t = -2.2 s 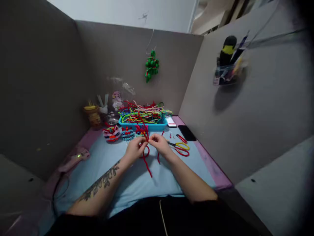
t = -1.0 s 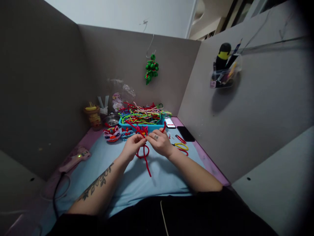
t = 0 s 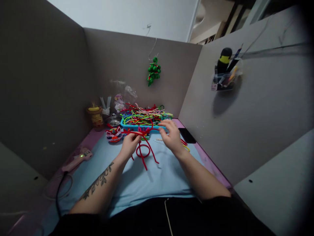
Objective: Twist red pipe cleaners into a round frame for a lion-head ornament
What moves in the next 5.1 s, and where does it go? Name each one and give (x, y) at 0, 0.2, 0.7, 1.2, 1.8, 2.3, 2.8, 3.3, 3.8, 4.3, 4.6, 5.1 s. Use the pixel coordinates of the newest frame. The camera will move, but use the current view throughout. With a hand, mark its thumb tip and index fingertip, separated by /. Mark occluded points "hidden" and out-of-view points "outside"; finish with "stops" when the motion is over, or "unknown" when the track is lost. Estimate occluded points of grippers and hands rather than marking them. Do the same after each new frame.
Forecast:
bunch of red pipe cleaners: (142, 135) (143, 136) (146, 142) (142, 137) (142, 138) (146, 146) (148, 147) (138, 136) (140, 136) (145, 138) (149, 141) (153, 139)
left hand: (142, 136)/(143, 135) (142, 137)/(143, 137) (148, 143)/(144, 147) (143, 136)/(140, 142) (142, 137)/(139, 142) (146, 146)/(143, 149) (148, 149)/(144, 152) (137, 135)/(134, 140) (139, 136)/(136, 140) (145, 138)/(141, 137) (150, 144)/(147, 143) (147, 143)/(145, 147)
right hand: (159, 127)/(157, 124) (151, 134)/(151, 136) (154, 133)/(153, 135) (151, 140)/(148, 136) (151, 141)/(150, 138) (163, 129)/(162, 131) (166, 125)/(166, 133) (160, 135)/(154, 136) (162, 135)/(161, 134) (151, 140)/(148, 140) (150, 140)/(150, 143) (153, 139)/(155, 142)

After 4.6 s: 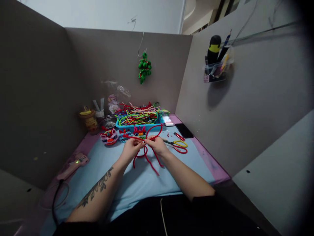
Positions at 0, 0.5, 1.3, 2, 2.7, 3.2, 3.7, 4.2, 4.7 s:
left hand: (146, 143)/(143, 143) (143, 143)/(140, 147) (141, 145)/(141, 146) (144, 143)/(143, 141) (141, 140)/(142, 136) (145, 142)/(145, 140) (145, 141)/(143, 142) (143, 140)/(142, 141) (146, 141)/(145, 141)
right hand: (145, 140)/(146, 142) (148, 138)/(150, 141) (146, 145)/(149, 148) (146, 142)/(145, 142) (150, 136)/(151, 138) (146, 141)/(147, 140) (153, 134)/(155, 132) (154, 135)/(158, 129) (145, 140)/(145, 141)

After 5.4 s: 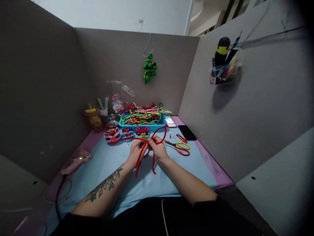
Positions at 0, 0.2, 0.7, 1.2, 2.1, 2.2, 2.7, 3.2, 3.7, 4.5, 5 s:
bunch of red pipe cleaners: (148, 141) (149, 140) (148, 139) (150, 140) (158, 135) (154, 137) (147, 142) stops
left hand: (149, 142)/(149, 144) (152, 144)/(150, 143) (145, 140)/(145, 140) (144, 141)/(143, 143) (135, 134)/(130, 127) (142, 139)/(140, 134) (147, 142)/(146, 146) (147, 144)/(146, 147) (147, 144)/(145, 147) (147, 145)/(146, 148) (147, 147)/(146, 150)
right hand: (150, 139)/(150, 141) (150, 138)/(150, 142) (149, 140)/(148, 140) (150, 137)/(153, 140) (158, 133)/(160, 136) (154, 136)/(156, 139) (147, 142)/(150, 144) (147, 142)/(149, 145) (146, 143)/(147, 145) (146, 145)/(147, 145) (147, 144)/(150, 142)

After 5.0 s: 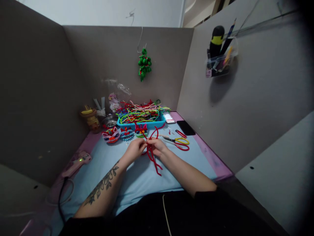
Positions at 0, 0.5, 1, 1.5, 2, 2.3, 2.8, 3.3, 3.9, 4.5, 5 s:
bunch of red pipe cleaners: (148, 141) (146, 139) (147, 142) (154, 134) (154, 134) (154, 132) (147, 137) (147, 139) (142, 138) (141, 136) (146, 136)
left hand: (146, 145)/(145, 148) (145, 141)/(144, 144) (144, 143)/(142, 146) (138, 138)/(138, 143) (133, 137)/(134, 140) (138, 136)/(138, 141) (147, 138)/(147, 141) (147, 139)/(145, 143) (143, 138)/(140, 143) (143, 136)/(140, 140) (144, 137)/(141, 136)
right hand: (146, 142)/(148, 140) (145, 139)/(148, 142) (146, 143)/(149, 144) (153, 134)/(156, 137) (154, 134)/(157, 138) (153, 132)/(155, 134) (147, 135)/(148, 140) (150, 134)/(153, 136) (163, 126)/(163, 128) (159, 129)/(156, 128) (146, 137)/(148, 139)

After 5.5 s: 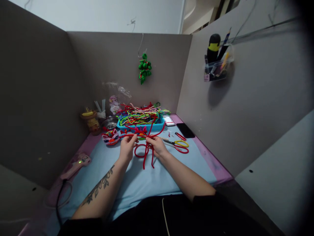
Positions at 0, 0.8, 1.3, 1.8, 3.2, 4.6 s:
bunch of red pipe cleaners: (146, 138) (153, 134) (159, 131) (159, 130) (132, 136) (155, 134)
left hand: (138, 135)/(137, 137) (129, 132)/(129, 133) (134, 135)/(135, 139) (135, 137)/(134, 130) (133, 136)/(132, 140) (125, 134)/(128, 133)
right hand: (146, 138)/(148, 139) (153, 134)/(155, 136) (159, 130)/(159, 132) (158, 130)/(159, 132) (159, 134)/(158, 136) (155, 134)/(156, 135)

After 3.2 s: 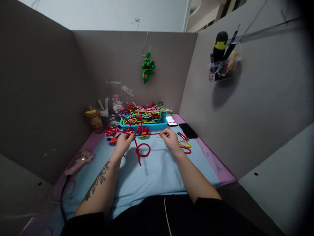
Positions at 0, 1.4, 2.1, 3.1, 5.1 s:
bunch of red pipe cleaners: (134, 134) (158, 133) (147, 140) (133, 136) (130, 135)
left hand: (135, 134)/(134, 138) (128, 133)/(131, 131) (146, 141)/(145, 143) (133, 135)/(132, 138) (130, 134)/(130, 136)
right hand: (161, 134)/(161, 136) (158, 134)/(159, 134) (148, 141)/(147, 141) (163, 145)/(161, 145) (160, 136)/(160, 138)

